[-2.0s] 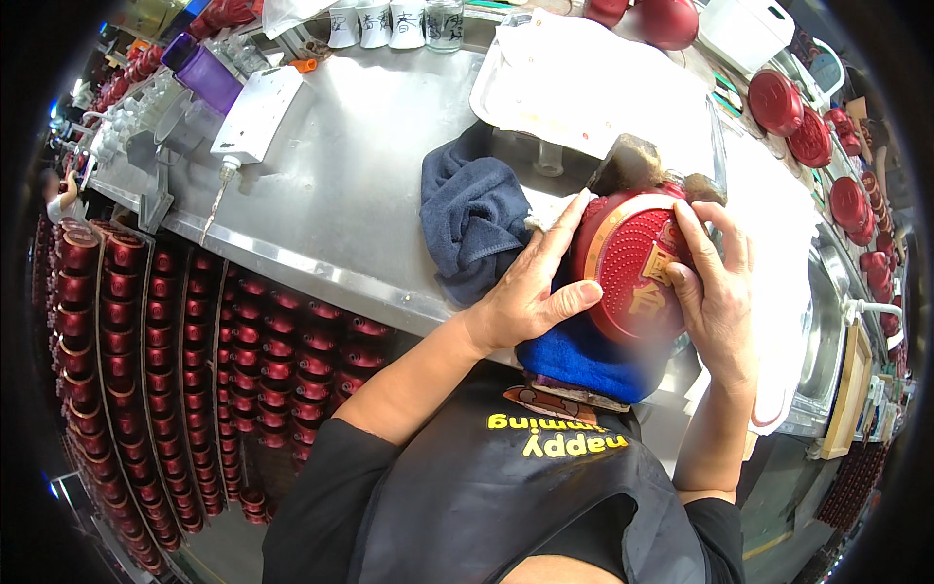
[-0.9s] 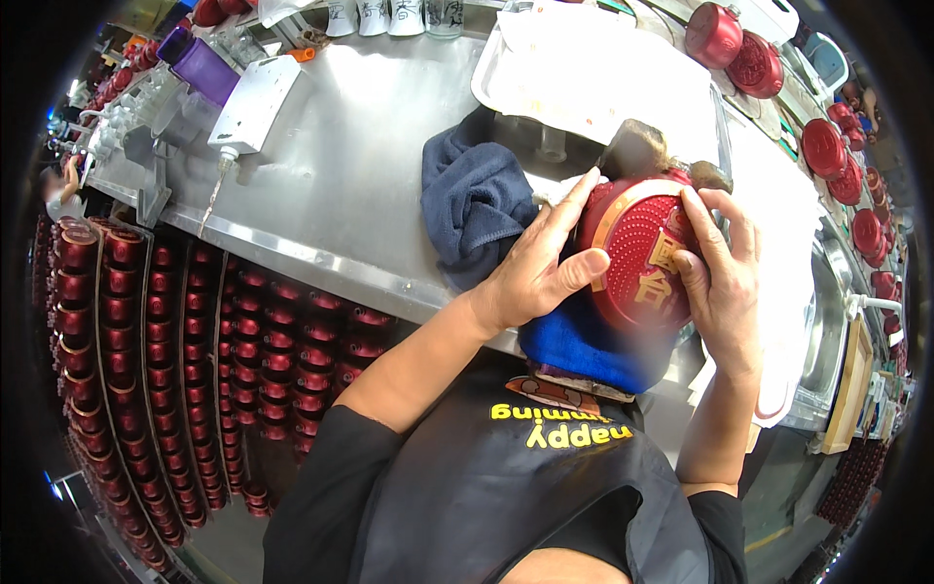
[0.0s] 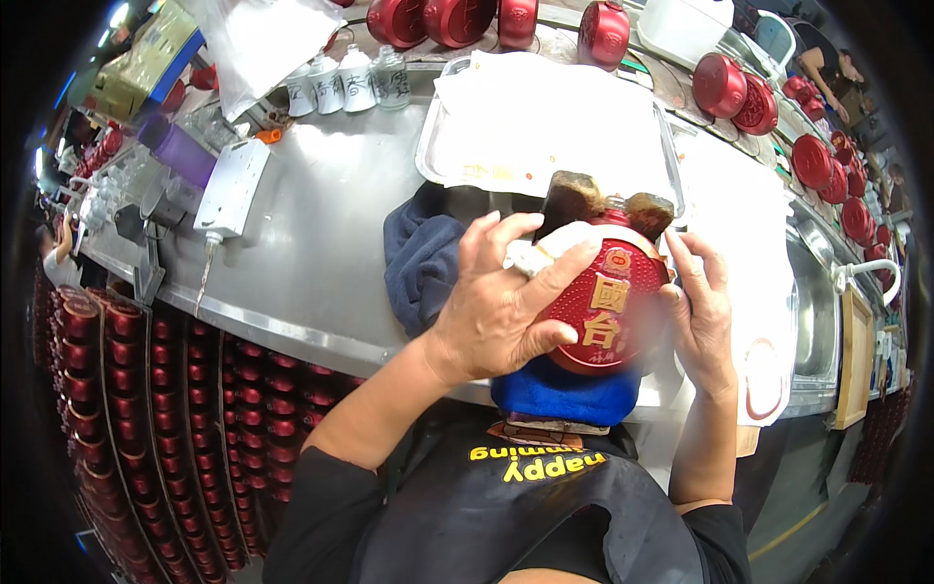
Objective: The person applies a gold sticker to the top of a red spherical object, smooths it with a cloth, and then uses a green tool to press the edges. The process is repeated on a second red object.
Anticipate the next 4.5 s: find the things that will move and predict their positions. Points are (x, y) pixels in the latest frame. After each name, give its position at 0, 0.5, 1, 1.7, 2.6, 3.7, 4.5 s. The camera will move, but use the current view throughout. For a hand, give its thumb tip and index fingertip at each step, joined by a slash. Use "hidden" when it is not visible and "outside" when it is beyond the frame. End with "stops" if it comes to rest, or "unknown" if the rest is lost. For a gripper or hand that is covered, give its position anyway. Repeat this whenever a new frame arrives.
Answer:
gold ring-shaped sticker strip: (625, 234) (642, 249) (653, 260) (652, 263) (620, 236) (652, 296) (611, 225)
left hand: (580, 343)/(586, 245) (627, 306)/(630, 230) (636, 311)/(638, 236) (634, 300)/(645, 242) (626, 343)/(666, 260) (638, 320)/(653, 257) (650, 352)/(673, 295)
right hand: (658, 284)/(666, 232) (659, 295)/(659, 256) (682, 309)/(690, 301) (658, 309)/(663, 290) (651, 341)/(655, 337) (636, 355)/(640, 348) (629, 381)/(627, 374)

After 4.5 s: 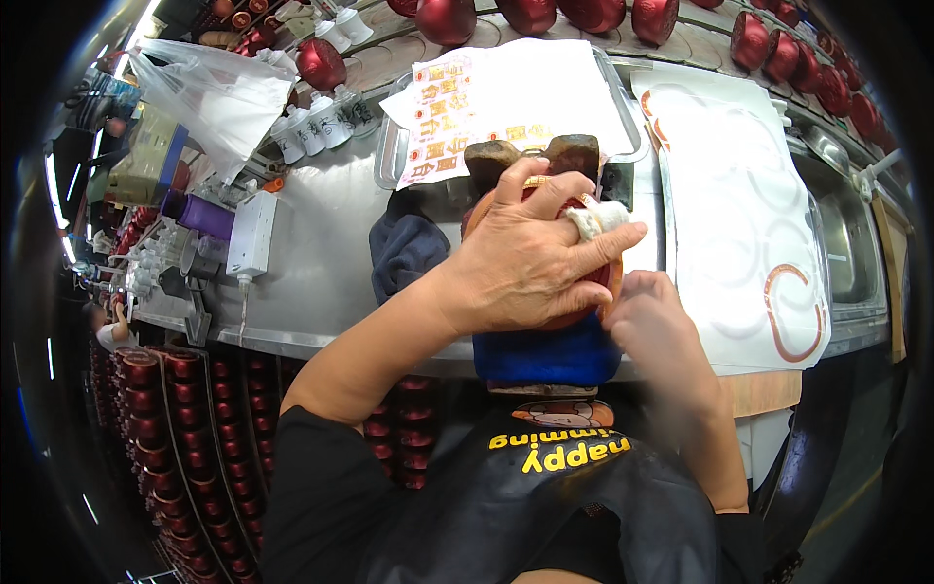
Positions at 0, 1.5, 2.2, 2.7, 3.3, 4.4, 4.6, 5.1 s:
left hand: (612, 298)/(628, 232) (615, 295)/(616, 209) (555, 334)/(556, 330) (525, 331)/(529, 328) (518, 321)/(499, 314) (518, 307)/(502, 309) (520, 305)/(503, 308) (550, 327)/(468, 257)
right hand: (607, 335)/(607, 328) (643, 321)/(622, 282) (633, 320)/(606, 266) (612, 343)/(585, 295) (604, 346)/(569, 304) (604, 357)/(555, 315) (606, 357)/(555, 315) (612, 356)/(557, 310)

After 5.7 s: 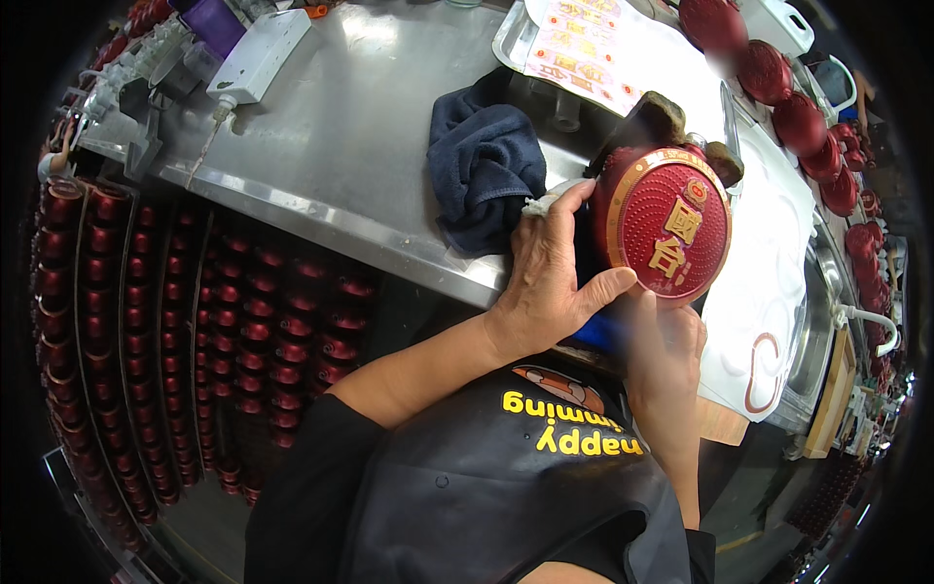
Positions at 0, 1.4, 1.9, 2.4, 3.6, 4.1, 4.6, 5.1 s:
left hand: (632, 283)/(583, 180) (633, 299)/(600, 172) (640, 305)/(602, 175) (645, 302)/(615, 178) (637, 286)/(613, 172) (623, 290)/(583, 167) (625, 283)/(592, 169) (630, 280)/(600, 168)
right hand: (648, 346)/(639, 284) (703, 326)/(714, 289) (652, 328)/(664, 286) (657, 332)/(683, 283) (655, 331)/(681, 285) (664, 332)/(683, 286) (670, 337)/(688, 290) (675, 345)/(692, 291)

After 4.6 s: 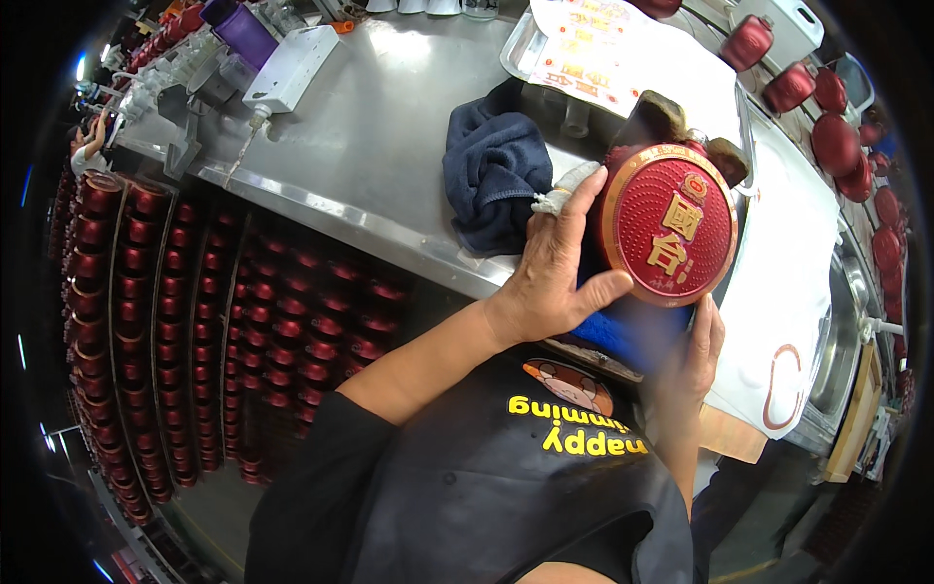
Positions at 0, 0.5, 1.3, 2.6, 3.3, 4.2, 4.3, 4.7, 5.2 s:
green plastic scraper: hidden hidden hidden hidden (722, 345) (720, 184) (746, 166) (740, 251) (665, 183)
left hand: (628, 282)/(594, 170) (633, 279)/(601, 168) (638, 279)/(603, 168) (641, 297)/(605, 174) (690, 308)/(727, 253) (610, 192)/(618, 156) (621, 163)/(628, 153) (700, 163)/(683, 146) (579, 140)/(588, 118)
right hand: (684, 344)/(701, 293) (689, 352)/(706, 295) (693, 349)/(707, 296) (669, 334)/(690, 289) (718, 343)/(731, 336) (727, 158)/(729, 145) (742, 146)/(745, 139) (747, 229)/(742, 213) (681, 195)/(671, 162)

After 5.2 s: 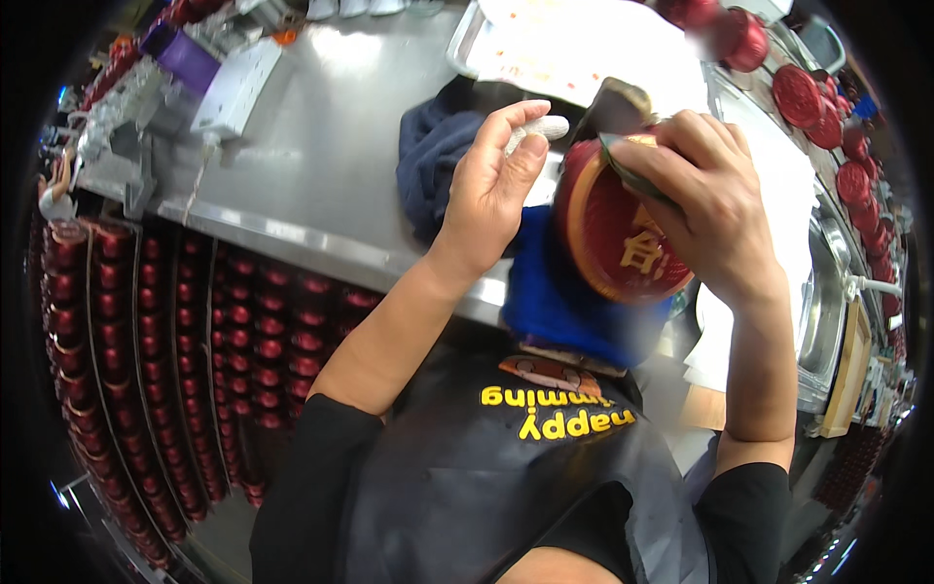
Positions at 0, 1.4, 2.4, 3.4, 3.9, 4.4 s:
green plastic scraper: (633, 175) (678, 281) (588, 134) (705, 272) (687, 291) (698, 304)
left hand: (537, 137)/(546, 110) (592, 258)/(546, 157) (561, 263)/(549, 185) (591, 272)/(541, 175) (616, 288)/(550, 157) (639, 284)/(637, 183)
right hand: (651, 185)/(638, 153) (678, 273)/(697, 256) (601, 133)/(616, 113) (705, 265)/(718, 256) (677, 284)/(696, 277) (703, 301)/(706, 285)

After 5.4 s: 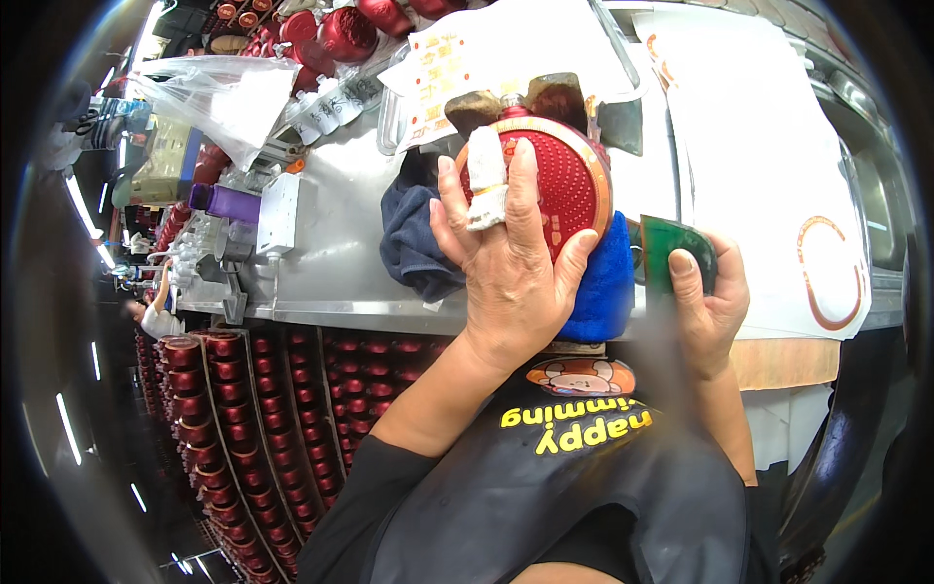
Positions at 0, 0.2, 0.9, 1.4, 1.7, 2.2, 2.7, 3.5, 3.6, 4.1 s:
green plastic scraper: (674, 258) (669, 263) (680, 263) (672, 250) (679, 248) (661, 222) (643, 218) (646, 240) (643, 240) (637, 230)
dark gray-blue cloth: (416, 231) (416, 231) (416, 231) (416, 231) (444, 234) (491, 254) (446, 258) (495, 220) (411, 215) (433, 215)
left hand: (588, 236)/(518, 149) (600, 245)/(538, 148) (625, 292)/(643, 224) (480, 217)/(464, 158) (440, 240)/(428, 216) (517, 154)/(508, 134) (538, 285)/(542, 260) (499, 165)/(499, 147) (529, 189)/(531, 173) (556, 210)/(565, 196)
right hand: (673, 255)/(679, 236) (668, 259)/(675, 237) (680, 258)/(690, 234) (677, 249)/(686, 225) (693, 246)/(698, 218) (659, 215)/(666, 192) (638, 200)/(637, 183) (652, 227)/(652, 205) (639, 227)/(640, 212) (633, 227)/(633, 216)

